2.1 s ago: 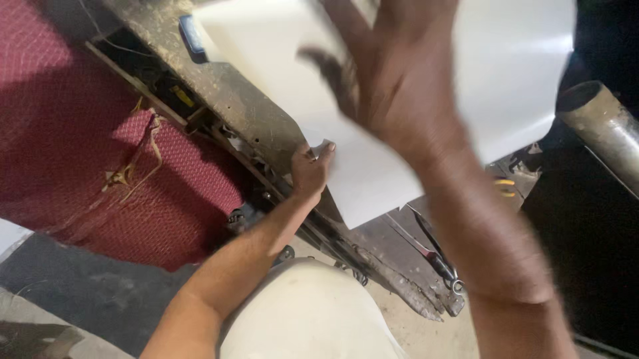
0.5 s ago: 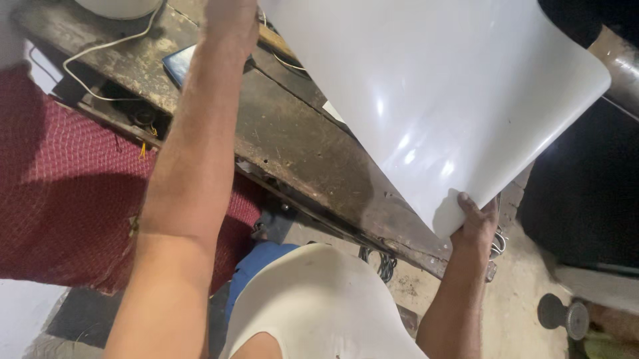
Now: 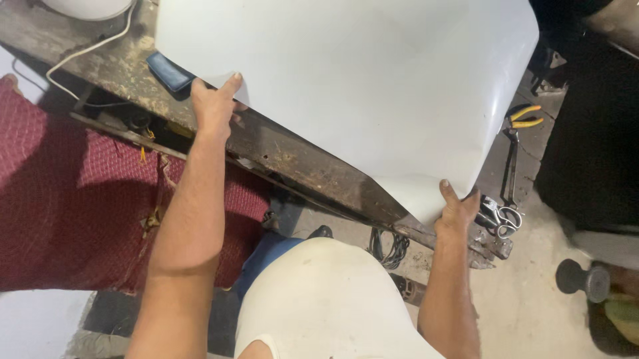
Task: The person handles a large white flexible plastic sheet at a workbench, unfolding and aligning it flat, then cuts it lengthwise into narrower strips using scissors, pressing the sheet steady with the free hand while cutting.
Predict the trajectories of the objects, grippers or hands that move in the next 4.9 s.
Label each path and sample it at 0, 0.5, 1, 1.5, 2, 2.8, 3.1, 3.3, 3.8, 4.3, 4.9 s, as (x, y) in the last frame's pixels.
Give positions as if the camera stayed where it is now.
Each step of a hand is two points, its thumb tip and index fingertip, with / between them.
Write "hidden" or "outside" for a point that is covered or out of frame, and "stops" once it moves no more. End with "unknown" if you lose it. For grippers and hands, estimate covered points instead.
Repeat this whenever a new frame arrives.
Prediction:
large white plastic sheet: (349, 75) (372, 97) (353, 88) (397, 103) (416, 132) (440, 164) stops
creased off-white template strip: hidden hidden (410, 136) (410, 135) (531, 168) (385, 170) (378, 169) (377, 173) (361, 179) (361, 168) (347, 170)
left hand: (237, 78)/(217, 79) (367, 200)/(385, 169) (316, 146)/(323, 141) (352, 157)/(346, 139) (338, 194)/(350, 177) (364, 224)/(359, 191) (344, 213)/(350, 191) (347, 212)/(325, 203) (375, 217)/(373, 215) (365, 206)/(361, 210) (331, 172)/(302, 183)
right hand: (440, 182)/(465, 173) (434, 181)/(463, 169) (416, 170)/(437, 144) (417, 154)/(418, 149) (589, 164)/(589, 157) (398, 216)/(395, 210) (390, 223)/(382, 212) (395, 214)/(379, 203) (389, 220)/(367, 193) (377, 201)/(365, 184) (377, 209)/(365, 201)

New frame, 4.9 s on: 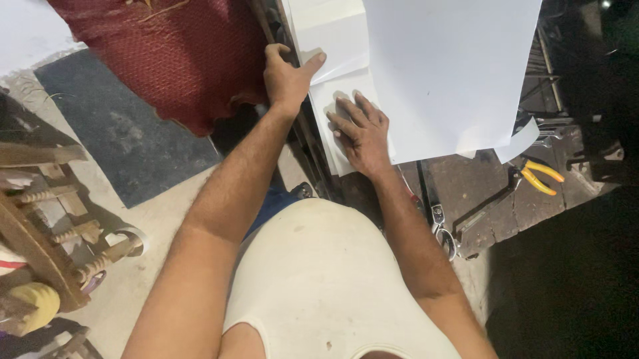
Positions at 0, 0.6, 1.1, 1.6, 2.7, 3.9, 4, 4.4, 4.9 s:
left hand: (322, 58)/(288, 50) (314, 54)/(285, 33) (330, 89)/(318, 38) (328, 89)/(318, 32) (329, 90)/(314, 29) (325, 87)/(309, 8) (325, 89)/(306, 51) (327, 84)/(311, 63) (328, 85)/(311, 1)
right hand: (334, 134)/(329, 114) (332, 134)/(337, 109) (328, 140)/(351, 108) (331, 145)/(357, 115) (332, 143)/(356, 113) (339, 145)/(356, 113) (341, 148)/(364, 116) (342, 146)/(367, 112) (345, 146)/(368, 112)

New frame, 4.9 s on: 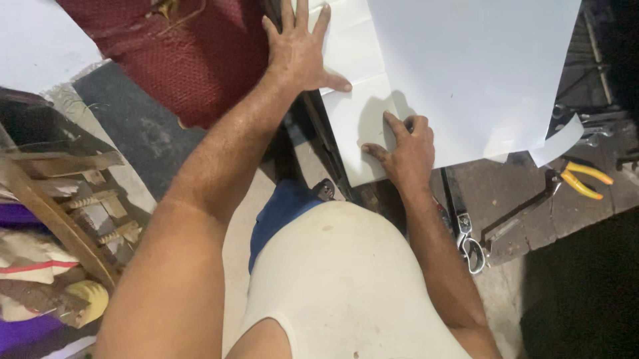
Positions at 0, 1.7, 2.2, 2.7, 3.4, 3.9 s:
creased off-white template strip: (354, 78) (367, 109) (370, 129) (370, 121) stops
long blade tool with red and black handle: (439, 209) (439, 209) (439, 209) (439, 209) (431, 209) (479, 248)
right hand: (364, 153)/(388, 117) (360, 153)/(384, 117) (364, 159)/(386, 131) (363, 159)/(386, 132) (435, 254)/(454, 239) (499, 285)/(514, 283)

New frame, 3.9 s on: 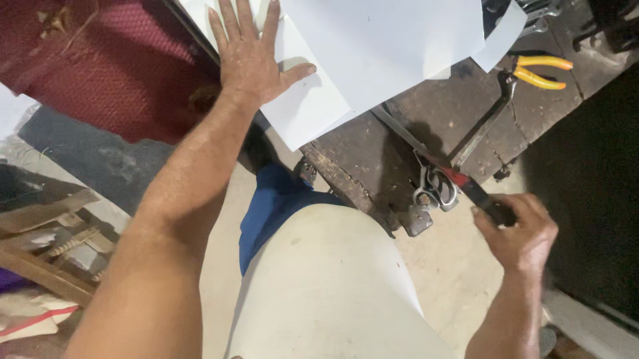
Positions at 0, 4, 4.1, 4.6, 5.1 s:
large metal scissors: (424, 165) (417, 164) (413, 167) (394, 164) (396, 158)
long blade tool with red and black handle: (449, 174) (463, 133) stops
left hand: (311, 68)/outside (315, 75)/(284, 49) (316, 74)/(285, 49) (316, 74)/(281, 59) (314, 79)/(277, 72)
right hand: (477, 205)/(490, 198) (415, 207)/(437, 197) (416, 205)/(428, 205) (419, 195)/(408, 205) (411, 191)/(411, 199)

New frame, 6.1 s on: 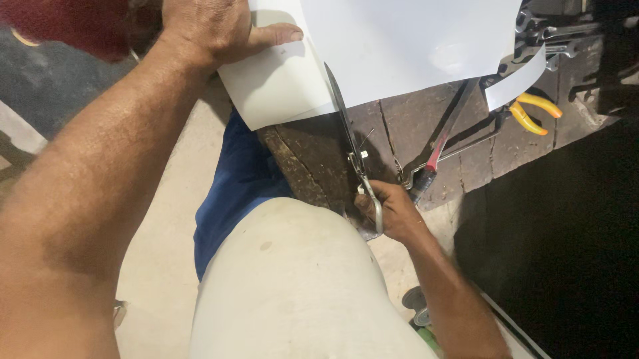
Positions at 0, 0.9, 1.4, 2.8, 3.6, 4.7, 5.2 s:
large metal scissors: (356, 163) (351, 144) (346, 129) (332, 86) (327, 63) (317, 19) (312, 3)
left hand: (289, 42)/(247, 9) (295, 44)/outside (298, 44)/outside (305, 36)/outside stops
right hand: (355, 198)/(355, 199) (352, 181)/(348, 185) (345, 165)/(342, 171) (332, 122)/(333, 147) (330, 93)/(329, 122) (319, 53)/(314, 83) (316, 36)/(310, 71)

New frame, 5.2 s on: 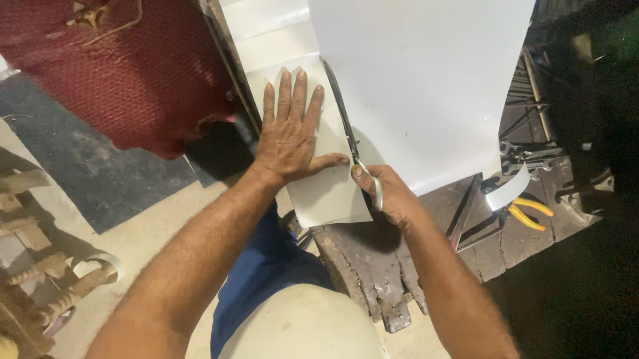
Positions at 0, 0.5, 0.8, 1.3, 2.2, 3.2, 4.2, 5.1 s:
large metal scissors: (352, 145) (350, 139) (349, 137) (351, 137) (350, 146) (341, 124) (335, 101) (336, 99)
left hand: (348, 166)/(316, 91) (348, 165)/(318, 91) (348, 154)/(316, 86) (305, 91)/(306, 73) (314, 109)/(298, 46) (314, 118)/(298, 52) stops
right hand: (357, 168)/(347, 186) (352, 160)/(341, 177) (353, 158)/(340, 173) (352, 155)/(344, 173) (350, 165)/(342, 181) (337, 145)/(332, 162) (338, 119)/(329, 144) (336, 116)/(327, 137)

